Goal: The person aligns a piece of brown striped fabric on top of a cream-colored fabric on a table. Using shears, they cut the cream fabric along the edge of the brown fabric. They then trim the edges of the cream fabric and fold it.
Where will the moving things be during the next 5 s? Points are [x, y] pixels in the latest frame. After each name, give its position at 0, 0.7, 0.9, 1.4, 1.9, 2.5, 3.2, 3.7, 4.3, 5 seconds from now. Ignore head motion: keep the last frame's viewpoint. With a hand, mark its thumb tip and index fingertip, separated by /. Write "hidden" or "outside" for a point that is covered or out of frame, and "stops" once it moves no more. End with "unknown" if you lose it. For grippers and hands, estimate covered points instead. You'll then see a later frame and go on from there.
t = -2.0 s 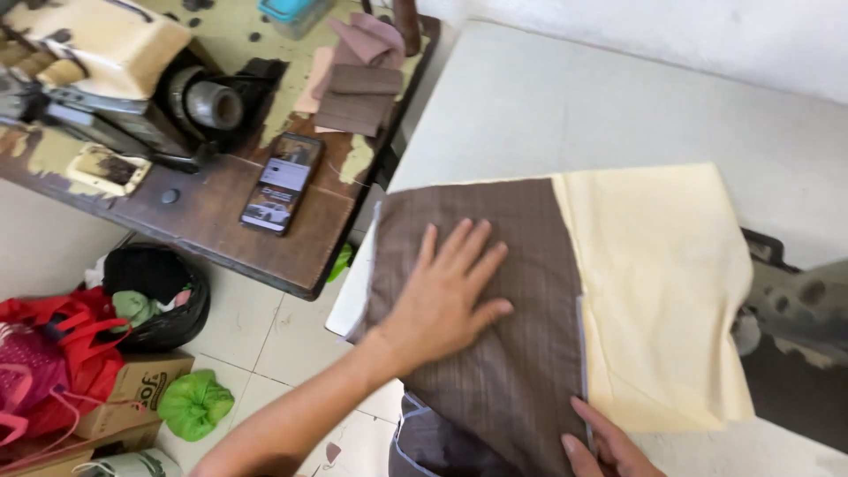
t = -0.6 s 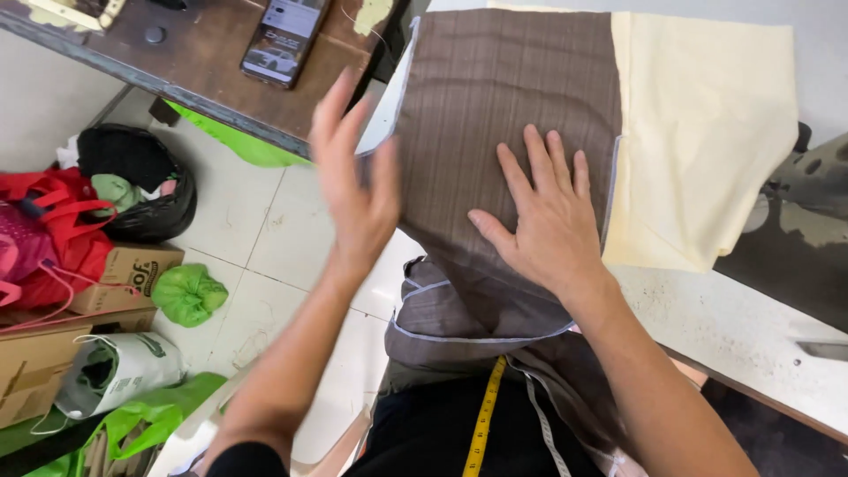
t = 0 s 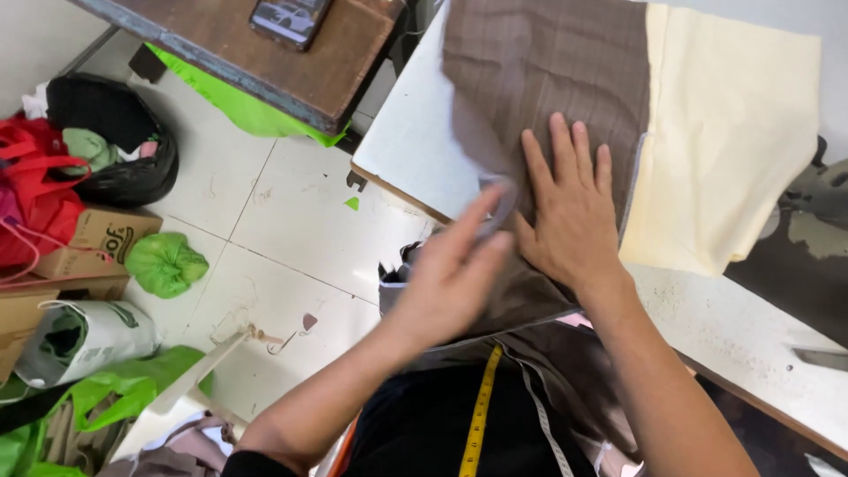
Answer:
brown striped fabric: [543, 126] [528, 152] [533, 158] [514, 159] [495, 323] [487, 316] stops
cream fabric: [716, 133] [739, 135] [739, 131] [744, 152] [676, 151] [628, 131] [618, 126] [619, 129] [641, 131] [635, 145]
left hand: [504, 240]/[502, 187] [445, 178]/[439, 132] [573, 91]/[589, 52] outside [543, 452]/[526, 433] [556, 147]/[566, 102] [585, 96]/[591, 93] [605, 84]/[591, 80] [589, 147]/[621, 92] [613, 195]/[628, 132]
right hand: [508, 214]/[526, 136] [576, 206]/[611, 158] [642, 242]/[679, 208] [659, 275]/[691, 248] [676, 262]/[704, 236] [640, 235]/[673, 208] [580, 193]/[595, 193] [605, 202]/[618, 234] [578, 193]/[615, 143] [726, 331]/[723, 305]

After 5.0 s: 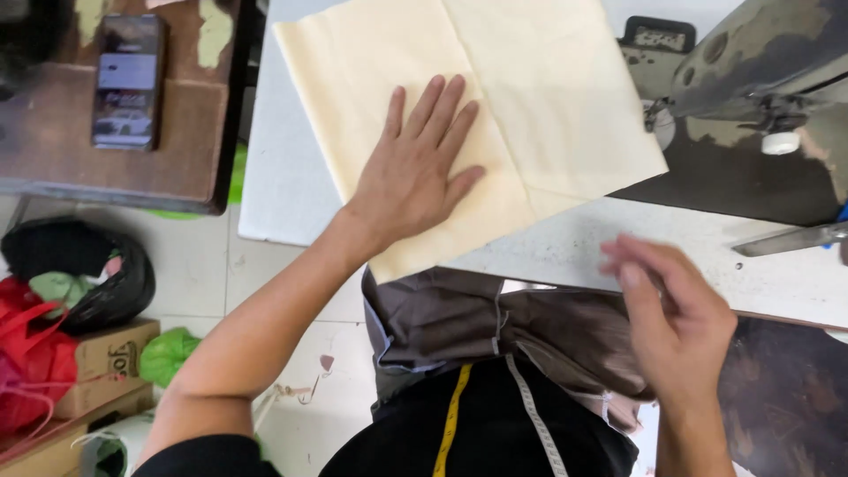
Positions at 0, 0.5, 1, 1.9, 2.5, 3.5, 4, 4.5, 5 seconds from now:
brown striped fabric: [437, 318] [461, 325] [450, 339] [424, 344] [429, 335] [351, 436] [397, 175] [390, 163] [375, 158]
cream fabric: [477, 113] [541, 86] stops
left hand: [484, 167]/[475, 98] [459, 351]/[465, 336] [453, 359]/[461, 327] [374, 323]/[364, 312] [463, 394]/[453, 378] outside [392, 24]/outside [339, 7]/[328, 15] [314, 22]/outside
right hand: [623, 269]/[614, 243] [538, 330]/[535, 332] [494, 334]/[497, 338] [479, 347]/[470, 308] [494, 359]/[484, 308] outside [507, 261]/[515, 212] [503, 253]/[520, 190] [497, 243]/[493, 198]

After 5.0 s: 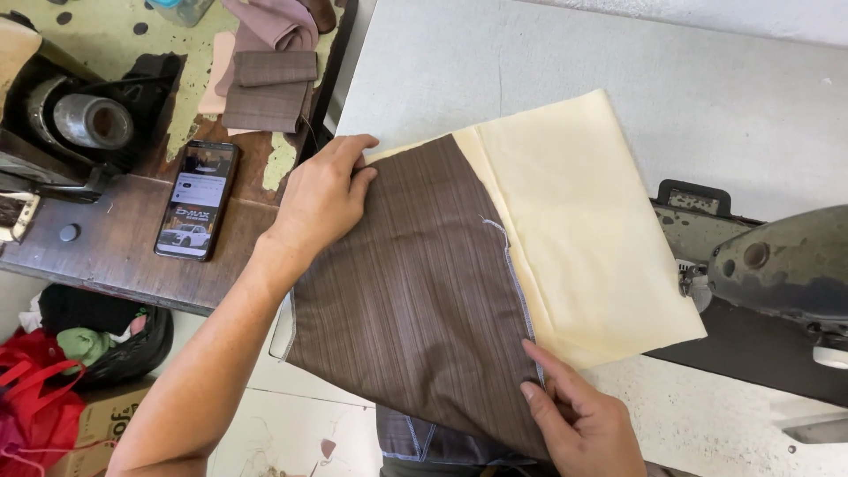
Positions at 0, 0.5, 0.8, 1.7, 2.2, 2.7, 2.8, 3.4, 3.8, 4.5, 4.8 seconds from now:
brown striped fabric: [411, 285] [412, 282] [417, 278] [425, 293] [422, 289] [421, 285] [422, 285] [411, 264] [409, 274] [410, 275] [406, 267]
metal shears: [822, 431] [822, 431] [822, 431] [822, 431] [822, 431] [822, 431] [822, 431] [822, 431] [822, 431] outside outside
left hand: [371, 170]/[374, 144] [452, 242]/[440, 181] [459, 243]/[443, 187] [404, 206]/[394, 174] [367, 195]/[351, 174] [343, 180]/[332, 183] [350, 185]/[335, 172] [500, 301]/[475, 215] [505, 315]/[484, 220] [513, 324]/[493, 228] [511, 326]/[502, 233]
right hand: [529, 395]/[527, 345] [529, 401]/[529, 352] [556, 405]/[542, 377] [549, 400]/[542, 374] [551, 399]/[544, 373] [549, 398]/[541, 372] [549, 399]/[542, 372] outside/[587, 456] [569, 464]/outside outside outside

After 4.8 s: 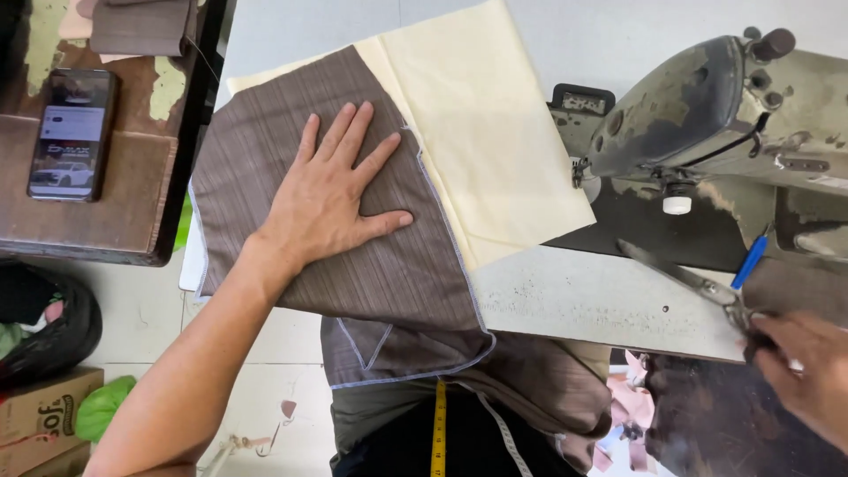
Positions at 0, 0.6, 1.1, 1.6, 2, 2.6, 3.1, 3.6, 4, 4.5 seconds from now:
metal shears: [716, 293] [518, 327] [493, 327] [489, 322] [487, 332] [473, 332] [461, 322] [459, 308] [456, 297] [449, 279]
right hand: [753, 350]/[752, 323] [566, 386]/[541, 397] [525, 400]/[521, 410] [493, 396]/[508, 398] [508, 403]/[511, 409] [506, 405]/[504, 418] [486, 393]/[492, 407] [487, 372]/[492, 389] [490, 363]/[491, 379] [479, 337]/[482, 355]

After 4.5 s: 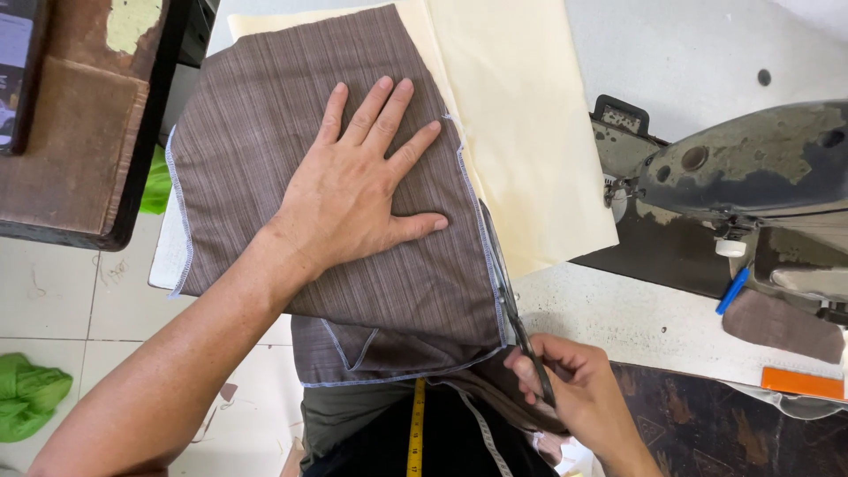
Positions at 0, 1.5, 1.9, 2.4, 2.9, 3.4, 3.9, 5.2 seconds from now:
metal shears: [510, 302] [490, 231] [486, 209] [483, 185] [476, 164] [467, 141] [460, 125] [470, 38]
left hand: [447, 222]/[438, 121] [447, 220]/[437, 116] [447, 221]/[433, 114] [447, 222]/[429, 111] [445, 222]/[425, 107] stops
right hand: [516, 357]/[512, 373] [496, 284]/[505, 315] [491, 263]/[508, 296] [489, 236]/[492, 268] [484, 214]/[488, 246] [476, 185]/[482, 222] [461, 173]/[490, 211] [453, 104]/[456, 122]

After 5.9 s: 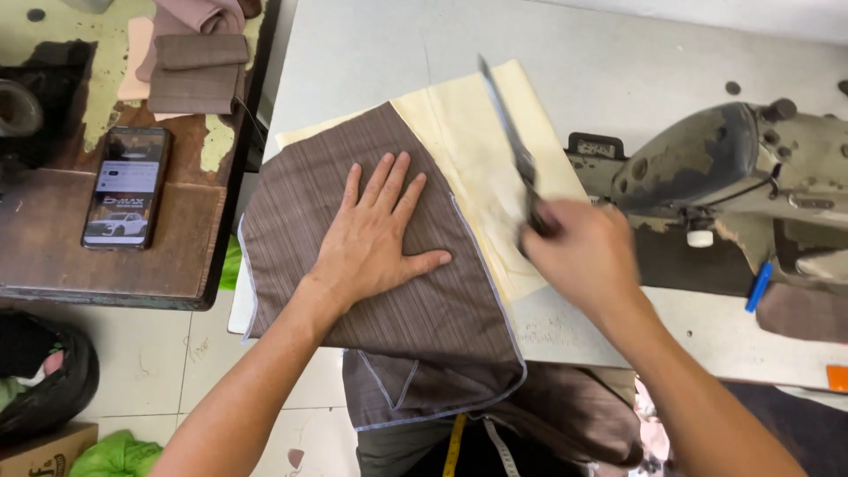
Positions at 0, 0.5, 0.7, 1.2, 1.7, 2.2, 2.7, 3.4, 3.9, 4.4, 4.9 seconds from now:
brown striped fabric: [371, 245] [371, 245] [371, 245] [371, 245] [371, 245] [371, 245] [363, 234] [361, 242] [367, 256] [366, 260] [365, 264]
cream fabric: [490, 179] [490, 179] [490, 179] [490, 179] [490, 179] [490, 179] [505, 189] [506, 193] [508, 203] [508, 207] [510, 212]
metal shears: [522, 162] [560, 351] [513, 300] [506, 277] [550, 248] [580, 410] [542, 353] [541, 361] [530, 352] [525, 334] [517, 317]
thin cream fabric strip: [470, 219] [470, 219] [470, 219] [471, 209] [525, 167] stops
left hand: [450, 258]/[422, 173] [453, 260]/[425, 175] [452, 261]/[424, 175] [454, 261]/[425, 175] [453, 261]/[423, 175] [453, 260]/[423, 176] [453, 257]/[424, 175] [455, 273]/[425, 188] [459, 289]/[429, 204] [460, 297]/[432, 211] [459, 301]/[433, 213]
right hand: [533, 227]/[555, 247] [577, 406]/[583, 428] [527, 340]/[522, 359] [513, 317]/[518, 344] [545, 284]/[534, 307] [649, 448]/[591, 449] [560, 407]/[554, 424] [557, 419]/[555, 437] [541, 414]/[551, 434] [535, 391]/[547, 417] [527, 372]/[545, 395]

